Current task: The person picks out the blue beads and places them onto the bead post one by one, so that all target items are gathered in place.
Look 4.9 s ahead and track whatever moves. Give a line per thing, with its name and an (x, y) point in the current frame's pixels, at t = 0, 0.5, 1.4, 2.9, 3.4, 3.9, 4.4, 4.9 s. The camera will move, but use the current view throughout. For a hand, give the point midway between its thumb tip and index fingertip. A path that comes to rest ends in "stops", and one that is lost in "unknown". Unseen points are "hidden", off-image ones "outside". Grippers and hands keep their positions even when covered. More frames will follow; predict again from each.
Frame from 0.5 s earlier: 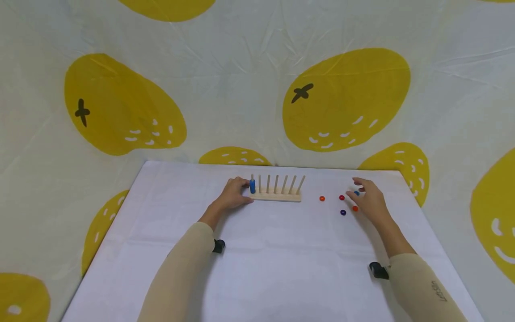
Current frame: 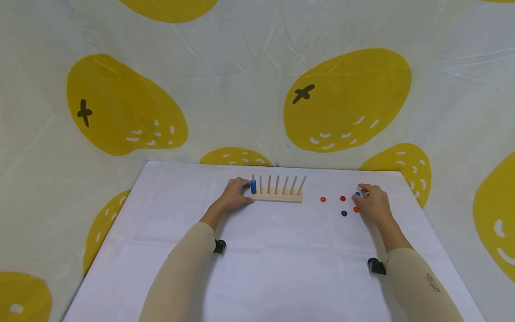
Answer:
blue bead: (357, 194) (358, 194) (359, 192) (311, 168) (278, 167) (261, 171) (254, 173) (254, 174)
right hand: (362, 192) (363, 196) (364, 193) (314, 171) (282, 170) (264, 173) (257, 176) (257, 178)

